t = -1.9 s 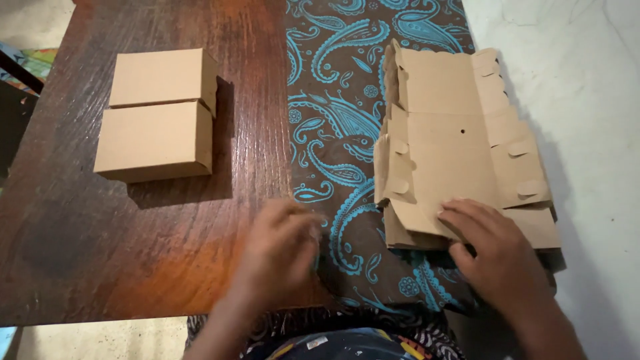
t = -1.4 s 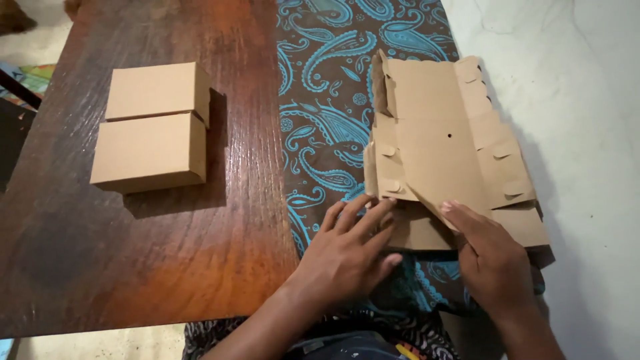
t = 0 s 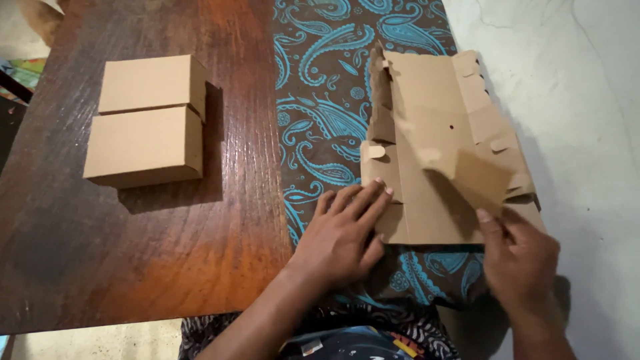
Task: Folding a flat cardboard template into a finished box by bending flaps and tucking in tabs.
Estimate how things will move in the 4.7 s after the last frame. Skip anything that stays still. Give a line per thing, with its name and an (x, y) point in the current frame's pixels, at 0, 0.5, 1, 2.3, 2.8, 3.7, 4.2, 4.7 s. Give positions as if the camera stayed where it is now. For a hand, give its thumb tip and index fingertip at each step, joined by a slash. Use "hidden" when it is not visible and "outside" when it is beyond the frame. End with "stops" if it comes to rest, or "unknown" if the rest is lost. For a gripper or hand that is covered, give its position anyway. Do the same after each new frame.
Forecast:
brown cardboard box template: (455, 140) (557, 117) (575, 50) (323, 155) (307, 155) (313, 154) (310, 159) (313, 165)
left hand: (382, 238)/(390, 192) (385, 237)/(390, 197) (382, 237)/(392, 197) (289, 241)/(295, 235) (279, 236)/(289, 236) (288, 238)/(298, 233) (287, 254)/(294, 251) (290, 259)/(296, 255)
right hand: (487, 214)/(489, 203) (623, 200)/(606, 195) (581, 128)/(602, 140) (397, 242)/(420, 209) (368, 257)/(381, 229) (368, 240)/(361, 221) (367, 252)/(359, 239) (368, 257)/(363, 247)

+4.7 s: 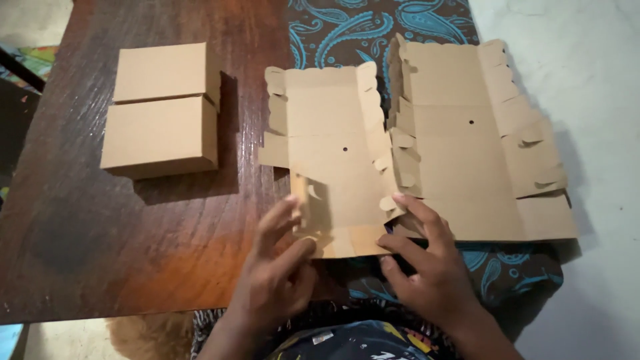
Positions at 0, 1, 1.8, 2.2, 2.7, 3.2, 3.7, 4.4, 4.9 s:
brown cardboard box template: (331, 160) (331, 153) (328, 154) (326, 161) (325, 160) (320, 163) (324, 162) (313, 163) (309, 166)
left hand: (306, 255)/(313, 251) (318, 253)/(329, 239) (322, 246)/(337, 237) (317, 248)/(324, 247) (316, 234)/(316, 240) (304, 220)/(282, 186) (303, 221)/(273, 166) (299, 228)/(301, 186) (305, 242)/(304, 210)
right hand: (386, 254)/(380, 244) (383, 248)/(379, 243) (371, 251)/(351, 228) (360, 252)/(344, 238) (358, 239)/(354, 231) (350, 230)/(375, 174) (350, 228)/(377, 166) (366, 201)/(378, 151) (347, 258)/(332, 200)

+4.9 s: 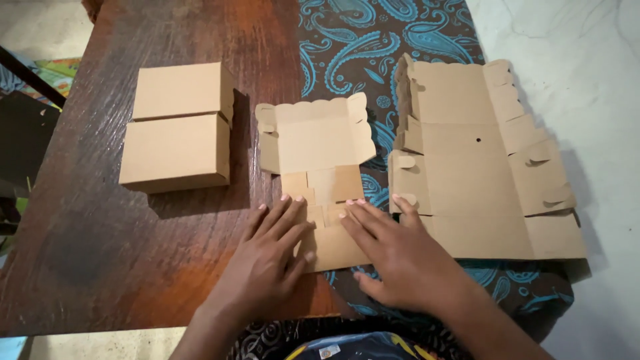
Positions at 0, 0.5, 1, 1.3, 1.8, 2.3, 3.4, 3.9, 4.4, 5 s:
brown cardboard box template: (320, 182) (320, 186) (330, 185) (329, 184) (334, 181) (330, 184) (330, 184) (332, 197) stops
left hand: (316, 257)/(315, 225) (306, 268)/(314, 226) (298, 261)/(308, 235) (303, 244)/(308, 232) (312, 242)/(311, 233) (302, 227)/(311, 204) (308, 214)/(288, 169) (304, 226)/(291, 187) (301, 226)/(291, 188) (302, 228)/(292, 194)
right hand: (356, 274)/(343, 216) (371, 255)/(348, 232) (357, 253)/(354, 237) (357, 242)/(364, 245) (363, 236)/(361, 233) (358, 218)/(361, 216) (365, 197)/(368, 170) (349, 211)/(361, 172) (342, 240)/(366, 170) (348, 255)/(351, 173)

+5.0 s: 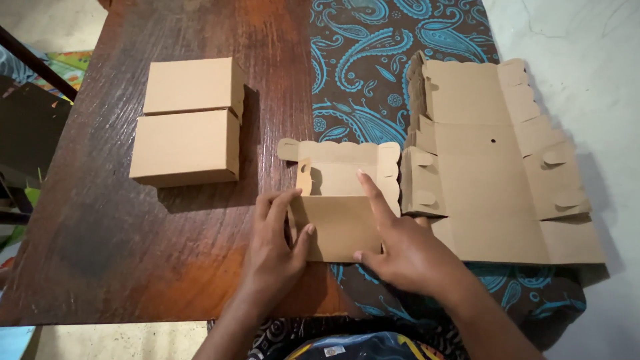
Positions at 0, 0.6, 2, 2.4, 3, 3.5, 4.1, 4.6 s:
left hand: (310, 227)/(299, 193) (308, 224)/(295, 187) (334, 229)/(316, 190) (316, 217)/(306, 210) (318, 209)/(316, 194) (323, 209)/(319, 198) (324, 212)/(319, 198) (326, 215)/(322, 195)
right hand: (356, 255)/(360, 173) (368, 219)/(375, 181) (374, 196)/(372, 163) (389, 191)/(374, 173) (395, 208)/(378, 139) (387, 194)/(362, 160) (376, 158)/(359, 134) (364, 165)/(360, 153)

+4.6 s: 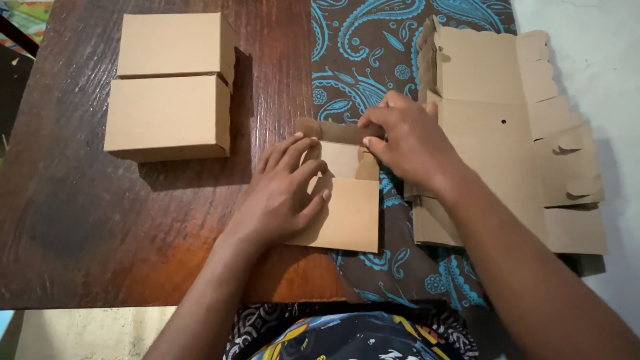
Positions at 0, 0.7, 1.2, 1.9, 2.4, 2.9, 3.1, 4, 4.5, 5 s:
brown cardboard box template: (337, 186) (338, 186) (338, 194) (339, 195) (337, 197) (337, 221) (337, 222) (337, 219) (337, 216) (336, 213)
left hand: (326, 197)/(323, 176) (326, 198)/(324, 174) (327, 200)/(324, 162) (323, 200)/(320, 179) (332, 203)/(318, 185) (353, 289)/(351, 262) (332, 289)/(353, 259) (326, 257)/(325, 210) (326, 246)/(322, 192) (327, 244)/(322, 190)
right hand: (368, 144)/(364, 131) (365, 145)/(355, 133) (364, 151)/(366, 149) (349, 171)/(349, 147) (340, 166)/(332, 156) (350, 184)/(356, 183) (343, 227)/(338, 225) (337, 246)/(323, 202) (328, 238)/(326, 186) (329, 237)/(325, 185)

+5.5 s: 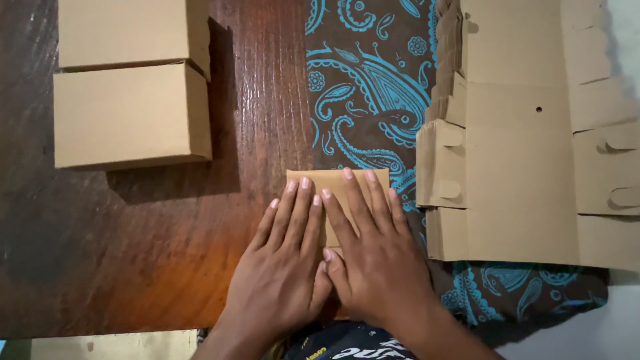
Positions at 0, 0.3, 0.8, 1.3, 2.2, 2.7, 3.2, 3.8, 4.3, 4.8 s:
brown cardboard box template: (337, 221) (337, 222) (338, 235) (347, 206) (338, 188) (338, 174) (326, 157) (324, 165) (339, 173) (335, 174)
left hand: (327, 259)/(319, 198) (327, 259)/(320, 197) (336, 274)/(307, 213) (324, 301)/(326, 286) (349, 307)/(338, 310) (342, 265)/(347, 251) (320, 243)/(320, 228) (295, 255)/(310, 236) (310, 250)/(314, 237) (293, 199)/(287, 178)
right hand: (329, 249)/(323, 191) (329, 250)/(323, 193) (347, 259)/(329, 185) (449, 187)/(473, 116) (329, 183)/(332, 156) (374, 216)/(371, 176) (366, 246)/(368, 208) (372, 249)/(360, 222) (371, 251)/(373, 246) (361, 204)/(380, 178)

